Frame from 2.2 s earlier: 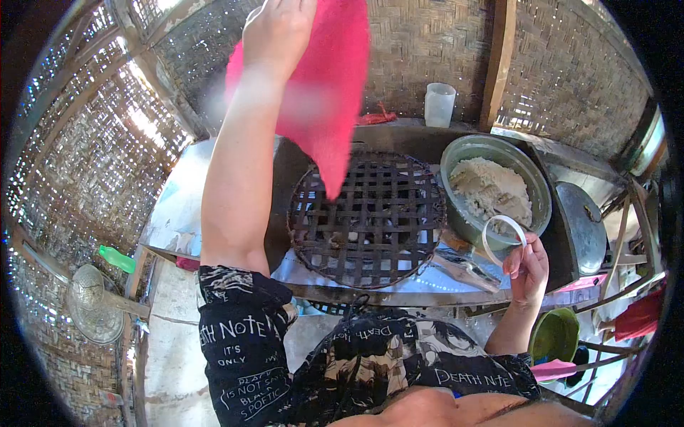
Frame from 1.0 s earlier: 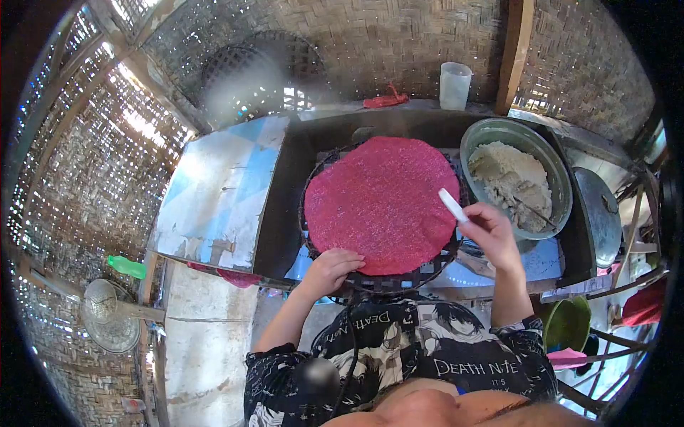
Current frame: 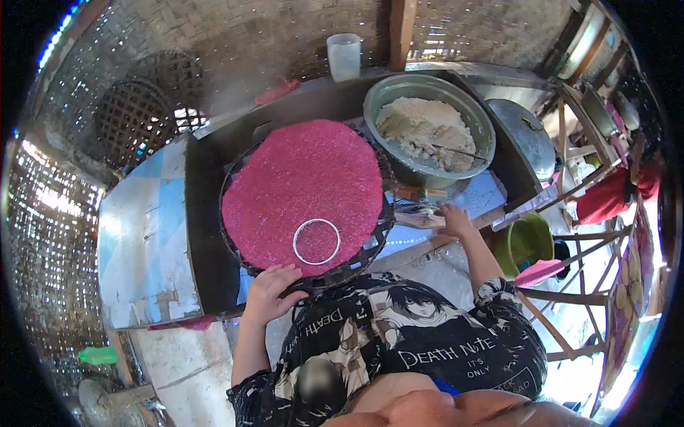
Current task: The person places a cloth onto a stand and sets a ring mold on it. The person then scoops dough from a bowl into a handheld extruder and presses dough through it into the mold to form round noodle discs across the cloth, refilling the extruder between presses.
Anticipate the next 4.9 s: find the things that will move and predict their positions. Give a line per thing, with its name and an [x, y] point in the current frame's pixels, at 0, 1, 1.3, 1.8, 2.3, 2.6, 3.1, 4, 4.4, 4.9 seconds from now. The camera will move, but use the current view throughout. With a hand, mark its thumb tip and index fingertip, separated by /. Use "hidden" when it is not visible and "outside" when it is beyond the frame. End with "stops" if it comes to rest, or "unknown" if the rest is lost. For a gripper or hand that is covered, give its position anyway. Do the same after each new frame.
wooden extruder half with metal barrel: [415, 210] [369, 185] [315, 221] [317, 228] [306, 221] [316, 219] [314, 199] [208, 305] [216, 305] [210, 285]
wooden extruder half with white plunger: [417, 221] [384, 168] [312, 206] [305, 220] [301, 211] [318, 211] [318, 190] [210, 287] [216, 286] [212, 272]
left hand: [306, 297]/[300, 275] [197, 182]/[254, 148] [197, 174]/[231, 149] [207, 204]/[230, 188] [195, 190]/[217, 181] [210, 186]/[236, 180] [298, 201]/[316, 191] [209, 290]/[195, 276] [210, 289]/[204, 278] [225, 278]/[207, 258]
right hand: [442, 227]/[444, 203] [442, 197]/[411, 218] [355, 200]/[360, 242] [342, 212]/[364, 239] [335, 214]/[352, 222] [353, 214]/[370, 222] [359, 199]/[367, 212] [294, 264]/[294, 244] [292, 252]/[292, 244] [417, 115]/[416, 113]

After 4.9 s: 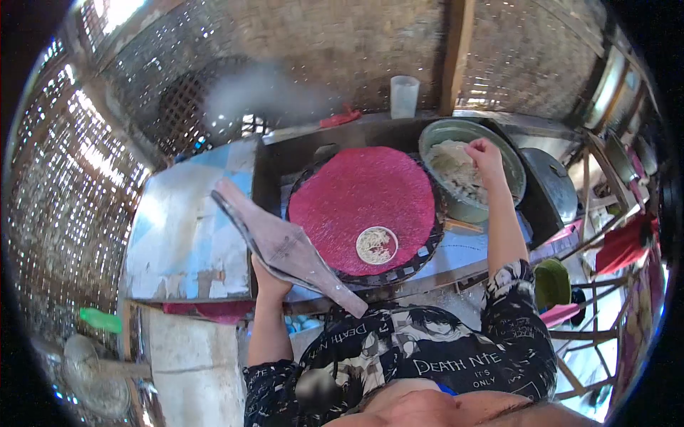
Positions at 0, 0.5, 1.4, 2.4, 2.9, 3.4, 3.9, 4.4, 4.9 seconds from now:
wooden extruder half with metal barrel: [273, 265] [434, 178] [486, 130] [457, 130] [466, 137] [463, 149] [457, 148] [449, 150] [450, 157]
wooden extruder half with white plunger: [286, 248] [449, 180] [517, 129] [478, 144] [490, 150] [485, 158] [482, 160] [476, 166] [478, 170]
wooden spatula: hidden hidden hidden [501, 178] [502, 163] [522, 168] [516, 178] [521, 156] [513, 179]
left hand: [303, 252]/[288, 232] [426, 183]/[418, 180] [502, 133]/[495, 118] [474, 140]/[449, 130] [482, 147]/[464, 134] [481, 164]/[465, 151] [473, 161]/[461, 149] [464, 160]/[453, 152] [468, 168]/[454, 150]
right hand: [468, 150]/[467, 148] [433, 132]/[442, 119] [532, 136]/[530, 130] [499, 185]/[498, 186] [483, 173]/[480, 171] [528, 177]/[525, 177] [517, 191]/[516, 190] [526, 168]/[526, 166] [515, 192]/[514, 191]

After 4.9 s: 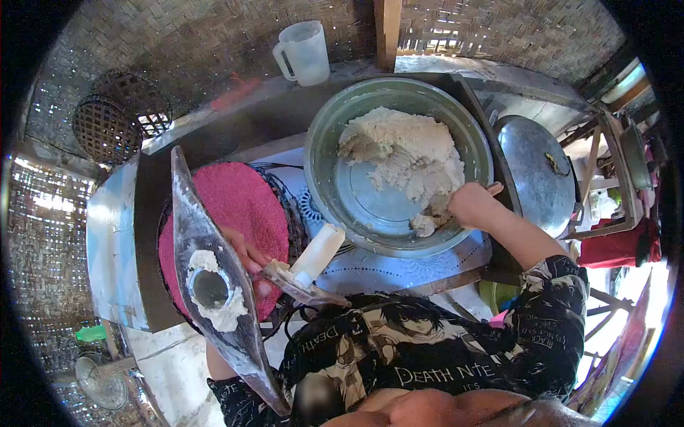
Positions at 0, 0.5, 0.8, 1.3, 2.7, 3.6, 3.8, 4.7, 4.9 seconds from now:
wooden extruder half with metal barrel: [211, 288] [239, 279] [260, 280] [268, 269] [321, 206] [292, 209] [327, 207] [345, 199] [315, 179]
wooden extruder half with white plunger: [299, 280] [309, 284] [318, 288] [317, 283] [328, 269] [327, 274] [332, 275] [338, 272] [330, 260]
wooden spatula: [457, 208] [470, 209] [463, 209] [466, 221] [481, 224] [465, 202] [476, 228] [498, 220] [524, 180]
left hand: [274, 278]/[243, 248] [284, 281]/[263, 252] [271, 279]/[285, 257] [281, 264]/[282, 246] [338, 218]/[331, 184] [321, 213]/[316, 174] [348, 213]/[342, 177] [359, 207]/[351, 170] [337, 185]/[331, 150]
right hand: [466, 217]/[464, 213] [487, 209]/[485, 205] [474, 213]/[472, 210] [478, 220]/[482, 216] [497, 198]/[509, 186] [481, 183]/[491, 168] [474, 200]/[486, 186] [437, 213]/[451, 208] [541, 175]/[554, 167]

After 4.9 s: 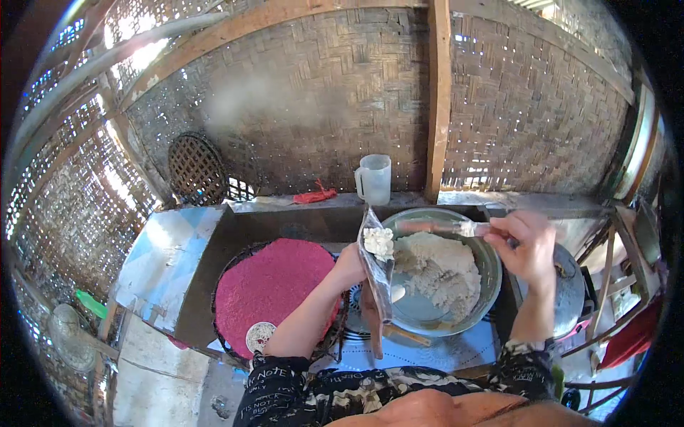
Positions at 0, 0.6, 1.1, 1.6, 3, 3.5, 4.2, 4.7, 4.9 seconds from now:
wooden extruder half with metal barrel: [376, 256] [391, 257] [387, 267] [287, 263] [186, 337] [234, 319] [233, 331] [235, 331] [224, 315]
wooden extruder half with white plunger: [373, 312] [393, 295] [390, 297] [366, 316] [198, 326] [242, 300] [241, 318] [244, 322] [234, 301]
wooden spatula: [470, 228] [446, 264] [439, 275] [462, 297] stops
left hand: [389, 262]/[389, 241] [387, 230]/[398, 227] [384, 237]/[389, 233] [322, 281]/[320, 268] [149, 326]/[143, 261] [190, 263]/[198, 264] [196, 282]/[203, 291] [195, 280]/[206, 291] [196, 289]/[217, 275]
right hand: [492, 236]/[497, 229] [448, 271]/[456, 267] [448, 284]/[452, 279] [406, 292]/[345, 313] [245, 352]/[250, 346] [267, 315]/[279, 328] [259, 341]/[280, 348] [259, 344]/[278, 344] [240, 331]/[261, 313]

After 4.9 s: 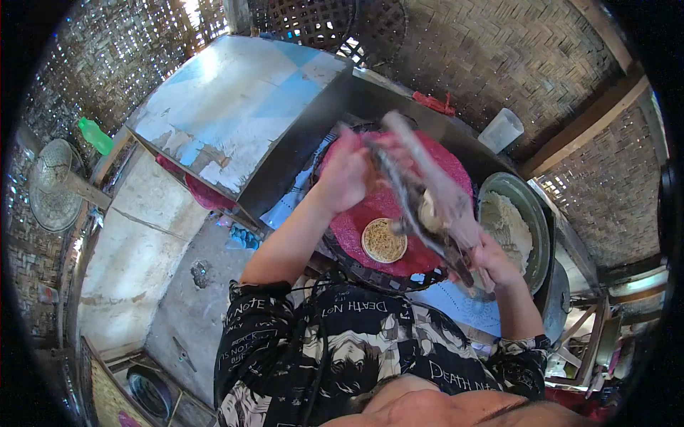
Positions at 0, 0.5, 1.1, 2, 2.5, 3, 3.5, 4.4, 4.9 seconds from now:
white ring mold: [385, 240] [385, 240] [378, 220] [354, 205] stops
wooden extruder half with metal barrel: [415, 211] [307, 200] [292, 197] [361, 174] [376, 193] [362, 181] [363, 198] [357, 163] [291, 178]
wooden extruder half with white plunger: [451, 203] [271, 178] [254, 184] [394, 161] [400, 174] [375, 164] [378, 188] [377, 155] [265, 171]
left hand: [390, 160]/[407, 150] [309, 169]/[316, 165] [316, 179]/[319, 169] [342, 155]/[357, 120] [296, 107]/[327, 106] [282, 94]/[311, 97] [285, 114]/[315, 120] [374, 175]/[365, 153] [300, 170]/[281, 155]
right hand: [479, 253]/[450, 223] [406, 232]/[412, 232] [402, 210]/[408, 212] [421, 182]/[386, 205] [429, 180]/[412, 216] [406, 176]/[404, 208] [409, 199]/[409, 225] [415, 169]/[395, 168] [376, 196]/[382, 196]

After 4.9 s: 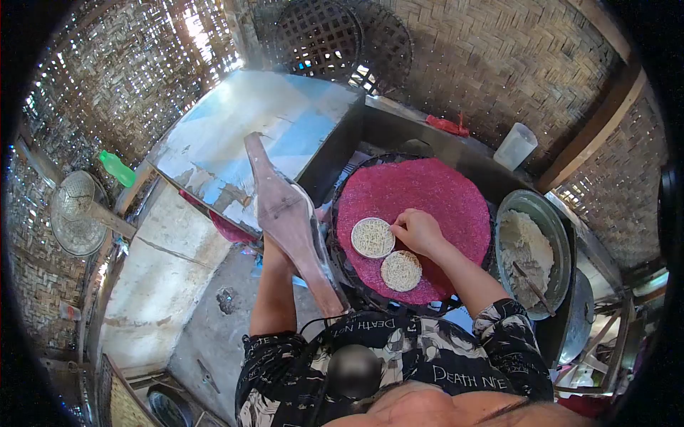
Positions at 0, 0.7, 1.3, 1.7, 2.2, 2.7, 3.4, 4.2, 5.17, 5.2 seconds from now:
white ring mold: [373, 237] [367, 198] [376, 202] stops
wooden extruder half with metal barrel: [310, 219] [303, 231] [494, 228] [538, 257] [575, 253] [545, 260] [519, 262] [529, 268] [538, 270] [537, 272]
wooden extruder half with white plunger: [284, 213] [277, 227] [543, 217] [608, 314] [593, 276] [549, 293] [528, 292] [536, 293] [511, 295] [510, 296]
wooden spatula: [532, 287] [532, 287] hidden hidden hidden [584, 278] [561, 292] [555, 299] [598, 288] [598, 290]
left hand: [318, 211]/[299, 197] [308, 225]/[290, 207] [483, 228]/[481, 218] [534, 272]/[537, 257] [581, 263]/[584, 250] [545, 280]/[551, 258] [524, 279]/[524, 269] [534, 280]/[533, 270] [542, 280]/[537, 265] [542, 280]/[538, 265]
right hand: [394, 229]/[399, 229] [388, 192]/[394, 192] [530, 214]/[559, 173] [626, 293]/[637, 279] [551, 283]/[558, 270] [579, 289]/[579, 286] [555, 297]/[555, 297] [549, 307]/[548, 306] [596, 299]/[585, 294] [595, 298]/[585, 294]

